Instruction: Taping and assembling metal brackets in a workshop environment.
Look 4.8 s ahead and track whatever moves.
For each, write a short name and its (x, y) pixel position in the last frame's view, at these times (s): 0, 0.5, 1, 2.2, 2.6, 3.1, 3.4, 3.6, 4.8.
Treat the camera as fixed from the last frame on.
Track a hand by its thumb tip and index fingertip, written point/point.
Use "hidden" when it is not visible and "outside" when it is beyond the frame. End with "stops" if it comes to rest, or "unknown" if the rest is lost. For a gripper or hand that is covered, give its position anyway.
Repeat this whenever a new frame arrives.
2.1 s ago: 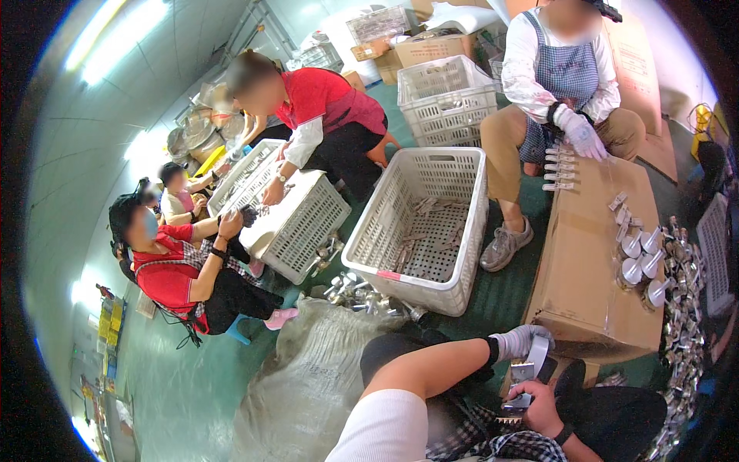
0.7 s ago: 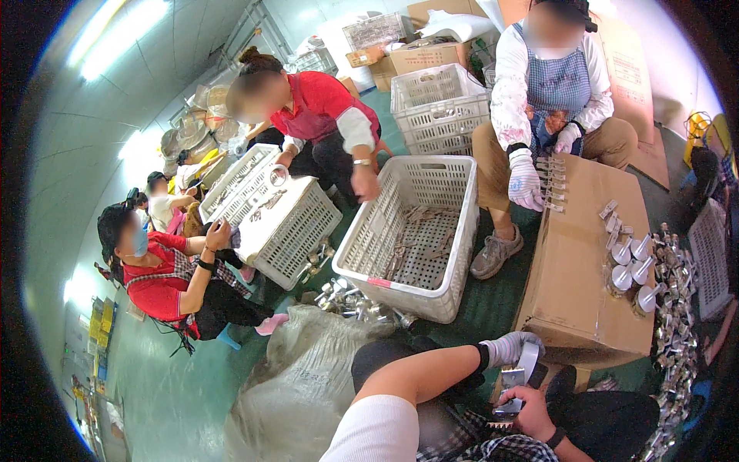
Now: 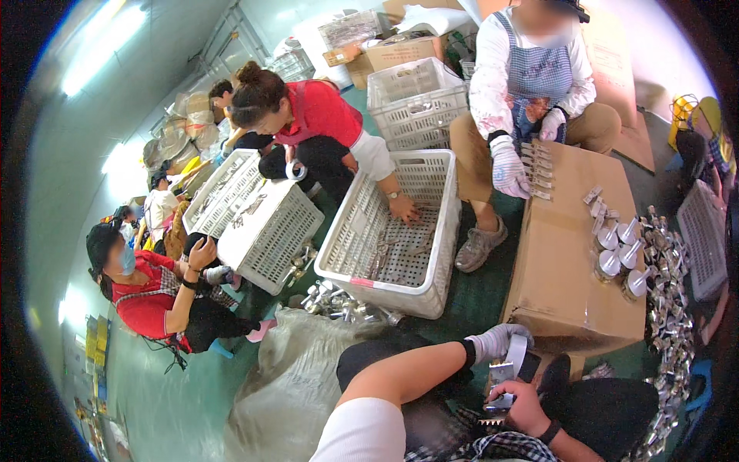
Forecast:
left hand: (526, 342)/(533, 341) (514, 356)/(524, 349) (508, 357)/(516, 351) (521, 350)/(528, 350) (527, 337)/(532, 341) (527, 337)/(533, 340) (528, 345)/(534, 345) (528, 345)/(534, 345) (520, 353)/(528, 344)

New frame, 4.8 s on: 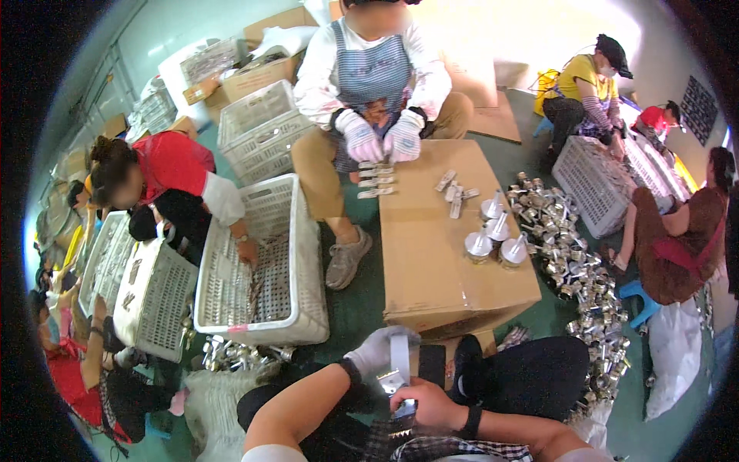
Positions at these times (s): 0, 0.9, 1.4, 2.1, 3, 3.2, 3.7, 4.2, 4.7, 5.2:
left hand: (411, 355)/(417, 344) (404, 341)/(411, 336) (404, 338)/(413, 338) (404, 339)/(413, 339) (408, 346)/(411, 337) (405, 339)/(411, 332) stops
right hand: (409, 414)/(396, 409) (405, 415)/(394, 410) (413, 416)/(396, 412) (413, 418)/(395, 413) (412, 419)/(395, 415) (412, 418)/(397, 414) (414, 422)/(397, 423) stops

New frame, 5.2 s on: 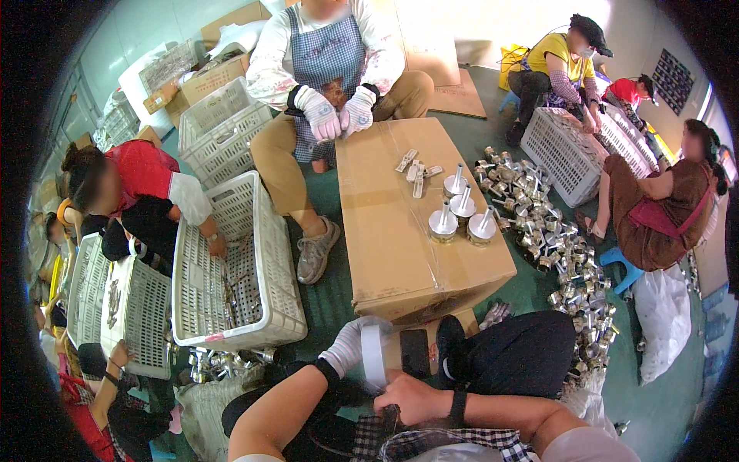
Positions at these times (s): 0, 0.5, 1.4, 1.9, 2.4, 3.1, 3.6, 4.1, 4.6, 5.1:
roll of clear tape with metal cutter: (376, 352) (376, 351) (377, 353) (377, 355) (375, 355) (377, 350) (375, 364) (378, 358) (379, 369) (377, 379)
metal bracket with flat plate: (391, 413) (391, 412) (391, 414) (391, 415) (389, 416) (392, 412) (390, 422) (391, 418) (392, 425) (391, 431)
left hand: (377, 329)/(385, 328) (379, 329)/(384, 324) (379, 333)/(384, 327) (380, 331)/(386, 330) (378, 332)/(386, 332) (378, 327)/(384, 325) (376, 337)/(385, 338) (382, 336)/(387, 331) (381, 348)/(388, 347) (377, 352)/(386, 355)
right hand: (395, 416)/(385, 414) (395, 415)/(384, 414) (396, 415)/(386, 415) (401, 417)/(386, 416) (398, 417)/(385, 417) (402, 415)/(387, 413) (399, 425)/(386, 423) (399, 420)/(389, 418) (402, 427)/(389, 424) (398, 437)/(391, 434)

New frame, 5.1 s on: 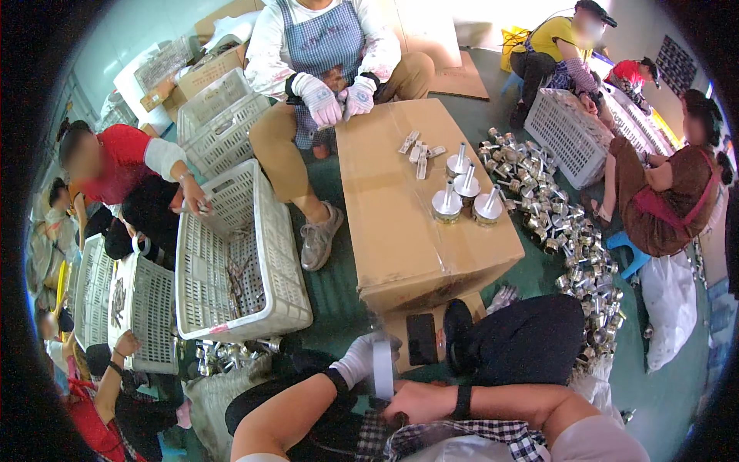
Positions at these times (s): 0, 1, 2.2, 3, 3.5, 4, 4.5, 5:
roll of clear tape with metal cutter: (383, 366) (382, 363) (381, 348) stops
left hand: (383, 338)/(393, 340) (388, 340)/(393, 333) (386, 327)/(392, 320) (384, 322)/(393, 323) (386, 324)/(395, 325) stops
right hand: (405, 425)/(398, 422) (411, 422)/(399, 421) (412, 411)/(400, 409) stops

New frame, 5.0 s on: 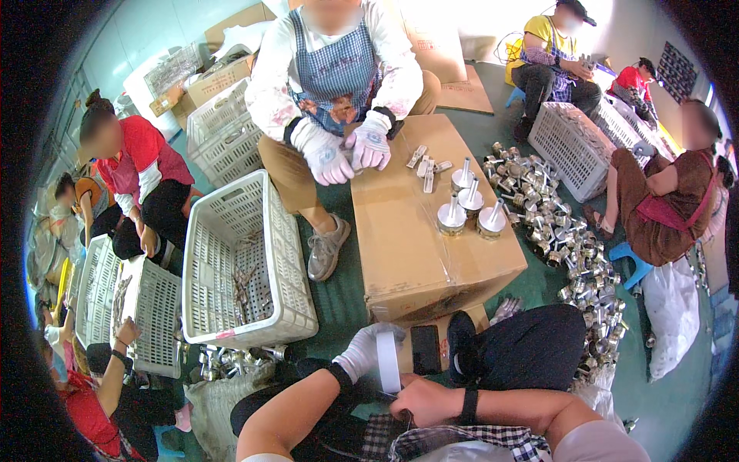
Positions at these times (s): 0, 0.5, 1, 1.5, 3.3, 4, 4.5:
roll of clear tape with metal cutter: (388, 360) (390, 362) (389, 363) (390, 364) (405, 354) (420, 400) (365, 322)
metal bracket with flat plate: (405, 417) (406, 417) (406, 418) (406, 419) (404, 291) (405, 320) (453, 242)
left hand: (393, 337)/(401, 338) (394, 338)/(401, 338) (394, 340)/(400, 339) (392, 337)/(400, 338) (392, 324)/(400, 321) (413, 367)/(421, 366) (355, 282)/(370, 276)
right hand: (416, 422)/(405, 419) (416, 422)/(403, 419) (416, 421)/(404, 420) (416, 424)/(405, 422) (386, 303)/(397, 309) (393, 338)/(407, 335) (432, 267)/(444, 246)

